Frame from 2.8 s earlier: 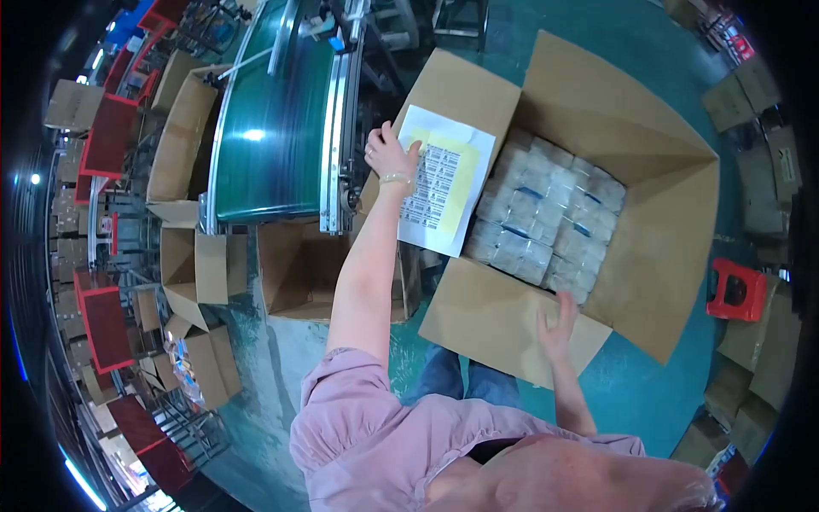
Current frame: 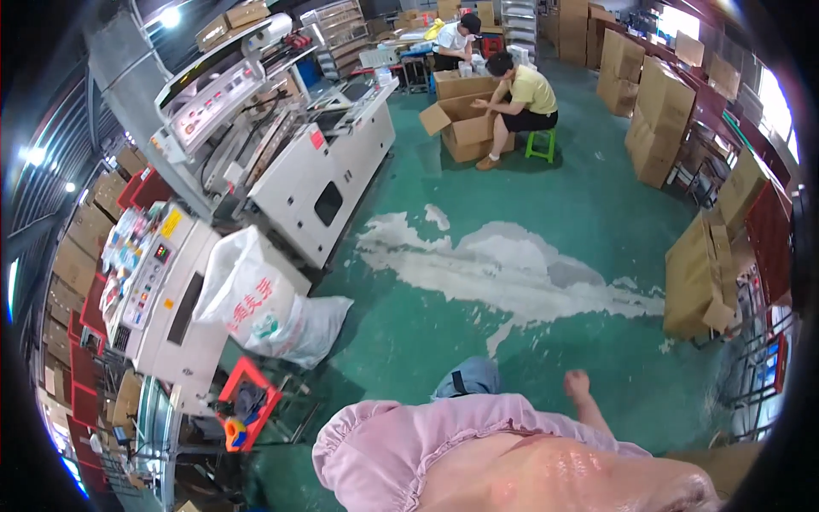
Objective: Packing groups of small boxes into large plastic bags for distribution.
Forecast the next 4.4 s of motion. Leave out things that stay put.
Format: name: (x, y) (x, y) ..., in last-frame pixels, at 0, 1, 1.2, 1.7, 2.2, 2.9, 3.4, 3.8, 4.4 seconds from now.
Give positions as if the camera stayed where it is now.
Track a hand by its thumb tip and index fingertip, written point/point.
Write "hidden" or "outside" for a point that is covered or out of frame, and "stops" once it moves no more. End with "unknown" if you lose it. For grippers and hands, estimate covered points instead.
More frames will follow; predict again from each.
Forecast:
left hand: (520, 408)/(524, 414) (537, 212)/(532, 214) (542, 191)/(539, 192) (574, 96)/(571, 98) (537, 109)/(536, 109) (502, 54)/(502, 56) (457, 75)/(456, 77) (457, 74)/(457, 76) (451, 62)/(450, 63)
right hand: (559, 368)/(559, 367) (634, 85)/(635, 84) (618, 72)/(619, 70) (599, 104)/(598, 104) (572, 96)/(572, 98) (530, 59)/(530, 59) (521, 59)/(521, 60) (495, 53)/(495, 53) (487, 53)/(486, 54)

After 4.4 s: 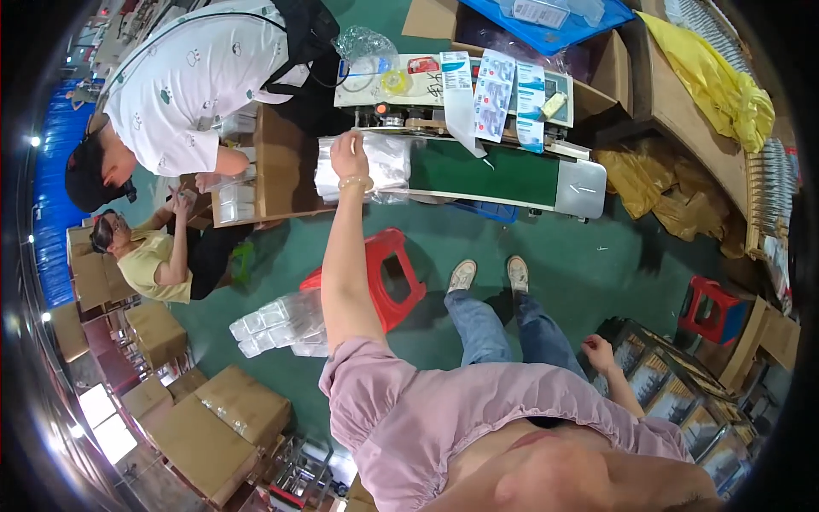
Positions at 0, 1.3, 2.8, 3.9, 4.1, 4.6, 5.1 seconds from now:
clear plastic bag: (366, 168) (386, 329) (476, 374) (401, 385) (401, 396) (390, 395) (360, 398)
bundle of white and blue boxes: (264, 326) (264, 326) (264, 326) (264, 326) (264, 326) (272, 322) (315, 379)
left hand: (358, 138)/(356, 137) (328, 390)/(328, 381) (391, 411)/(401, 403) (365, 400)/(365, 394) (364, 417)/(363, 413) (371, 417)/(370, 414) (337, 422)/(339, 419)
right hand: (582, 347)/(585, 341) (443, 370)/(432, 366) (574, 357)/(589, 350) (406, 405)/(402, 393) (326, 364)/(291, 337) (293, 318)/(253, 294) (322, 364)/(322, 346)

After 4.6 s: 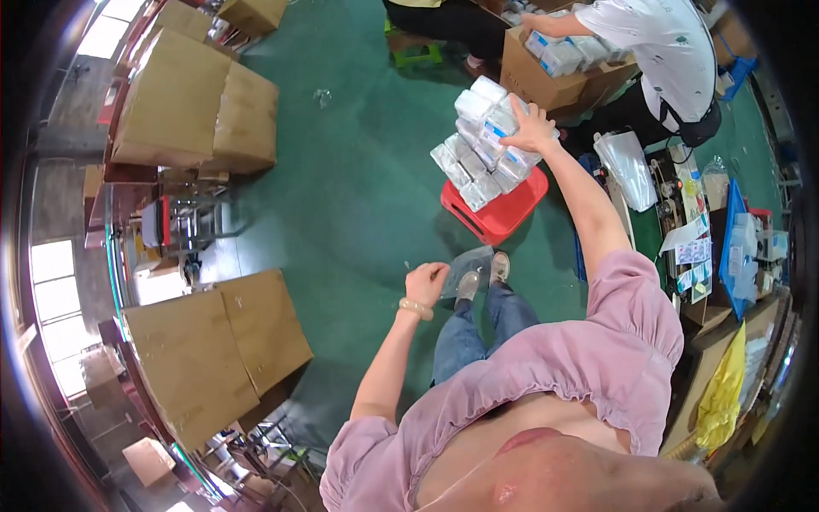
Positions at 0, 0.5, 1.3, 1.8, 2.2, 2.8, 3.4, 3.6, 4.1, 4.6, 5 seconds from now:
clear plastic bag: (463, 273) (446, 248) (512, 240) (506, 240) (492, 245) (490, 238) (556, 249) (532, 272) (567, 268) (600, 285) (597, 279)
bundle of white and blue boxes: (502, 124) (540, 203) (520, 319) (519, 325) (520, 326) (518, 321) (529, 363) (545, 356) (529, 348) (549, 329) (539, 330)
left hand: (446, 269)/(444, 266) (427, 238)/(426, 237) (522, 246)/(528, 238) (531, 223)/(528, 221) (523, 237)/(522, 230) (536, 239)/(532, 235) (551, 248)/(548, 238) (557, 261)/(553, 259) (561, 292)/(555, 282) (542, 337)/(556, 327) (548, 276)/(552, 227)
right hand: (506, 145)/(513, 96) (567, 209)/(549, 195) (535, 339)/(549, 290) (516, 349)/(557, 295) (521, 350)/(553, 293) (510, 344)/(557, 292) (556, 393)/(553, 330) (557, 383)/(565, 328) (524, 369)/(573, 324) (534, 356)/(585, 317) (536, 359)/(585, 319)

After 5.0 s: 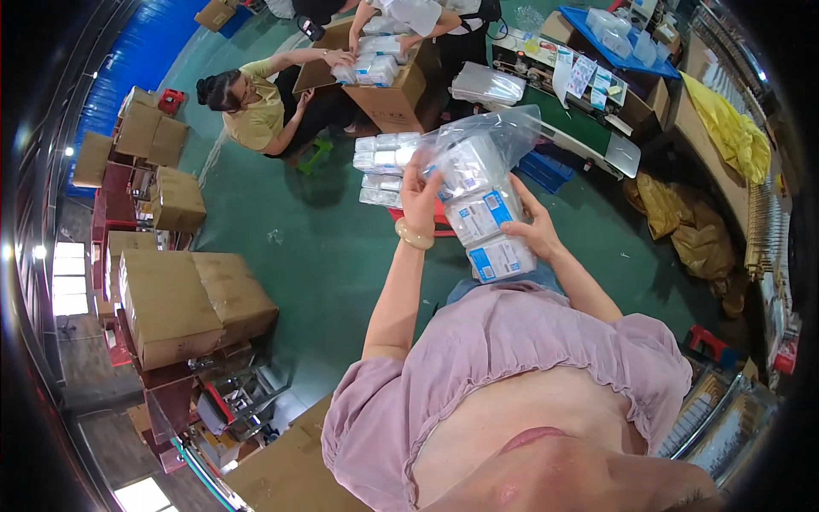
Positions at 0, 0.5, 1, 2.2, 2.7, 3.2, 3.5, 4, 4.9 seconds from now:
clear plastic bag: (480, 145) (474, 141) (458, 151) (472, 121) (479, 172) (480, 186) (488, 201) (503, 228) (554, 86)
bundle of white and blue boxes: (482, 210) (483, 207) (489, 211) (504, 186) (501, 246) (499, 243) (490, 233) (493, 234) (551, 97)
left hand: (444, 173)/(424, 150) (441, 191)/(436, 181) (430, 181)/(416, 172) (451, 202)/(452, 184) (477, 228)/(476, 207) (499, 281)/(488, 236) (487, 286)/(468, 250) (461, 232)/(453, 242) (470, 122)/(465, 118)
right hand: (506, 231)/(513, 177) (512, 225)/(513, 179) (525, 218)/(504, 191) (538, 202)/(525, 163) (524, 214)/(523, 199) (535, 236)/(531, 221) (522, 272)/(521, 242) (544, 225)/(547, 226) (555, 79)/(559, 85)

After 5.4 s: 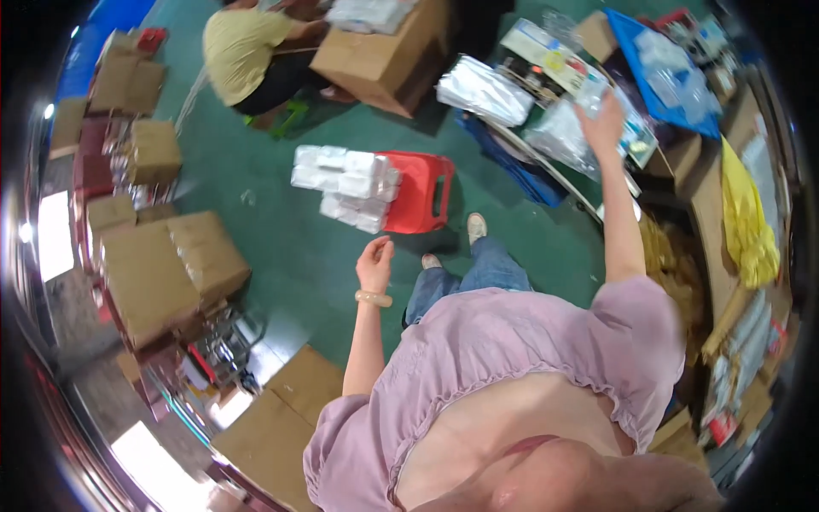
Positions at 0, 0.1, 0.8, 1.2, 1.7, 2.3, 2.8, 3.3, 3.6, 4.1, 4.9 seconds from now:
clear plastic bag: (485, 91) (485, 91) (485, 91) (483, 88) (487, 56) (465, 149) (438, 246) (434, 264) (398, 287) (369, 313) (300, 281)
left hand: (389, 244)/(387, 238) (387, 243)/(383, 238) (460, 227)/(460, 223) (476, 126)/(479, 126) (459, 101)/(467, 106) (444, 162)/(446, 161) (415, 229)/(422, 229) (423, 261)/(423, 254) (391, 274)/(391, 269) (385, 307)/(384, 307) (302, 266)/(299, 266)
right hand: (577, 104)/(603, 93) (574, 109)/(592, 98) (498, 110)/(499, 103) (493, 97)/(495, 94) (537, 71)/(537, 76) (512, 143)/(519, 143) (471, 259)/(474, 259) (438, 275)/(437, 265) (435, 280)/(439, 258) (407, 307)/(409, 292) (339, 185)/(337, 144)

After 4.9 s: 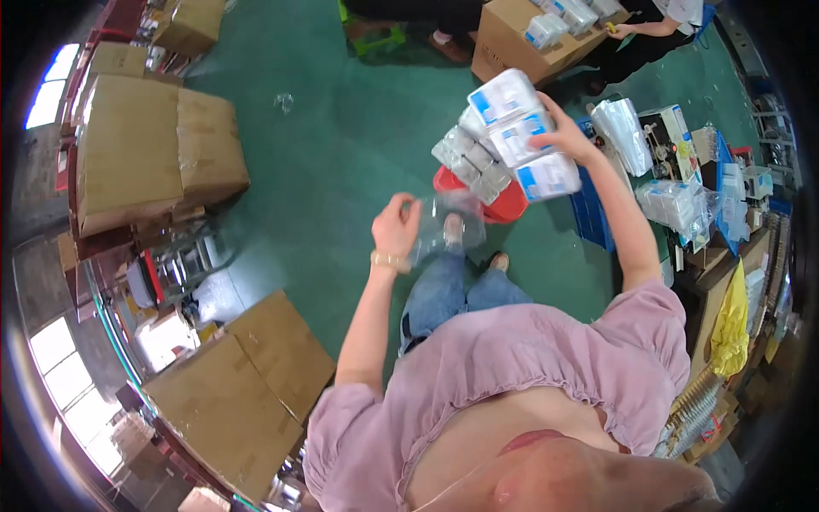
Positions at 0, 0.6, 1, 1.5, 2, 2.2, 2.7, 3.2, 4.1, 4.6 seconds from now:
clear plastic bag: (444, 225) (424, 213) (439, 178) (489, 164) (525, 182) (524, 206) (529, 240) (523, 265) (658, 254) (677, 258)
bundle of white and blue boxes: (523, 136) (512, 253) (500, 253) (499, 269) (505, 282) (518, 279) (525, 254) (521, 263) (657, 259) (673, 256)
left hand: (418, 204)/(411, 203) (474, 180)/(473, 181) (511, 256)/(518, 250) (469, 252)/(445, 221) (491, 266)/(500, 241) (503, 289)/(501, 252) (505, 301)/(493, 266) (504, 255)/(484, 258) (665, 269)/(675, 248) (603, 228)/(601, 220)
right hand: (534, 140)/(535, 98) (523, 259)/(509, 226) (508, 273)/(525, 208) (508, 292)/(538, 229) (566, 270)/(571, 236) (530, 286)/(541, 248) (539, 296)/(532, 298) (547, 285)/(546, 291) (666, 275)/(668, 270) (689, 257)/(684, 259)

